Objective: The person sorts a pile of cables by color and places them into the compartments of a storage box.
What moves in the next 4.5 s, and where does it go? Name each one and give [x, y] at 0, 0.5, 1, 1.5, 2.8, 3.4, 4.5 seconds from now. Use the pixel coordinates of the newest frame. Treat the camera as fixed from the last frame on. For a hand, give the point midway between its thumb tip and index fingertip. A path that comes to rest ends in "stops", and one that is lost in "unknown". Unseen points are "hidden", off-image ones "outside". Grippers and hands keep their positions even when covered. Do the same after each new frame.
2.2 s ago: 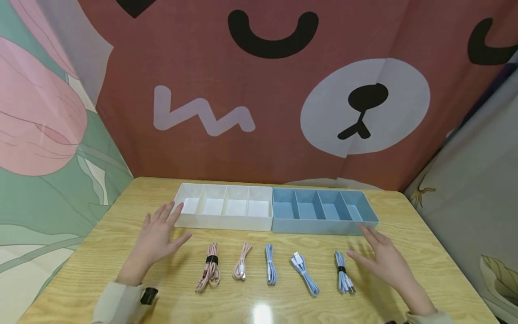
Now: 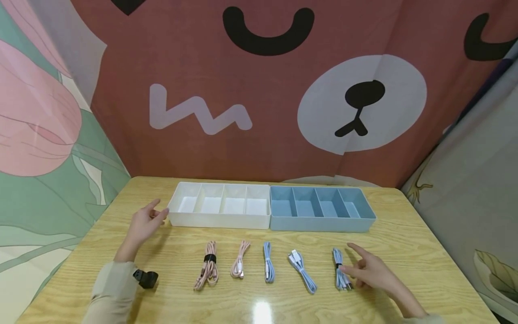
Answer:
blue cable with black strap: [340, 269] [340, 269] [338, 269] [339, 267] [334, 248] [334, 238] [325, 216]
right hand: [346, 256] [340, 257] [335, 259] [337, 258] [336, 239] [336, 228] [327, 206]

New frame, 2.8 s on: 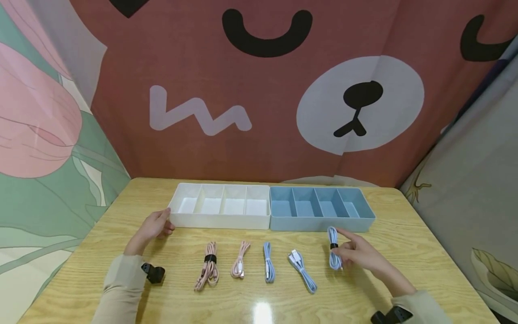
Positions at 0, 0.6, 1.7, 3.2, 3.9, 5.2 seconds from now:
blue cable with black strap: [334, 248] [333, 237] [325, 216] [298, 197] [290, 198] [280, 207]
right hand: [335, 238] [336, 228] [327, 206] [300, 188] [293, 189] [295, 202]

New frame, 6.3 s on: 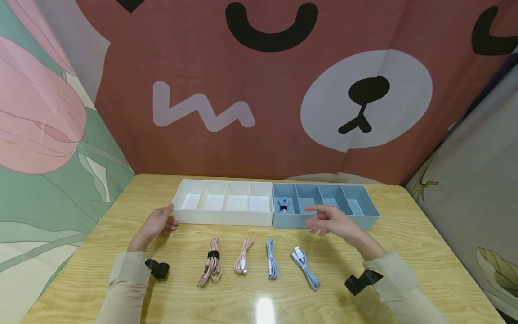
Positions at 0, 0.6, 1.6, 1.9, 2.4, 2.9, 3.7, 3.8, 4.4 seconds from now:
right hand: [308, 216] [312, 233] [305, 253] [303, 257] [302, 259] [305, 258] [308, 256] stops

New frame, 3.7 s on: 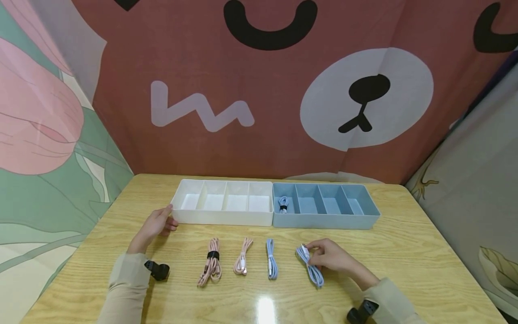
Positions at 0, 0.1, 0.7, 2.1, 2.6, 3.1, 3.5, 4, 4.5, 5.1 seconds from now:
blue cable with white plugs: [310, 265] [311, 265] [312, 263] [318, 241] [321, 230] [320, 220] [320, 210] [317, 203] [316, 200] [302, 203]
right hand: [308, 256] [308, 256] [311, 255] [320, 230] [321, 220] [322, 211] [322, 202] [319, 195] [318, 193] [321, 190]

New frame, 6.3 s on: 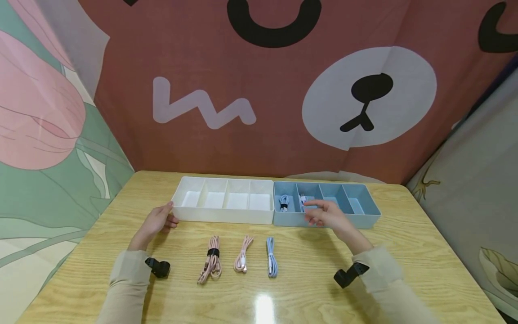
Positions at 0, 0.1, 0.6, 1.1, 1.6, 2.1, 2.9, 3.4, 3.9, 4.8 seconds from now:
coiled blue cable: [272, 257] [272, 257] [272, 257] [272, 257] [272, 257] [272, 257] [277, 259] [279, 258] [288, 249] [304, 231]
right hand: [307, 207] [304, 210] [295, 222] [283, 231] [275, 238] [271, 245] [274, 248] [278, 247] [287, 239] [304, 220]

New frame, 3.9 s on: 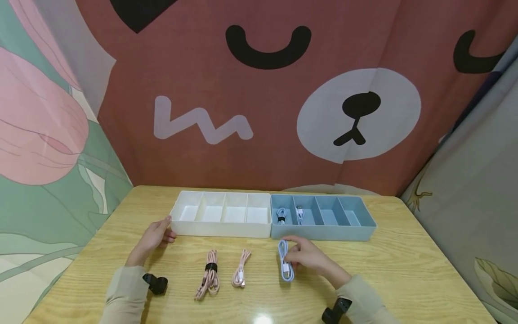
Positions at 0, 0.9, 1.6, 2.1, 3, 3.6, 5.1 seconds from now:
coiled blue cable: [286, 261] [302, 241] [319, 225] [328, 213] [334, 208] [325, 214] [325, 214]
right hand: [284, 251] [302, 230] [319, 215] [330, 205] [337, 199] [334, 201] [298, 211]

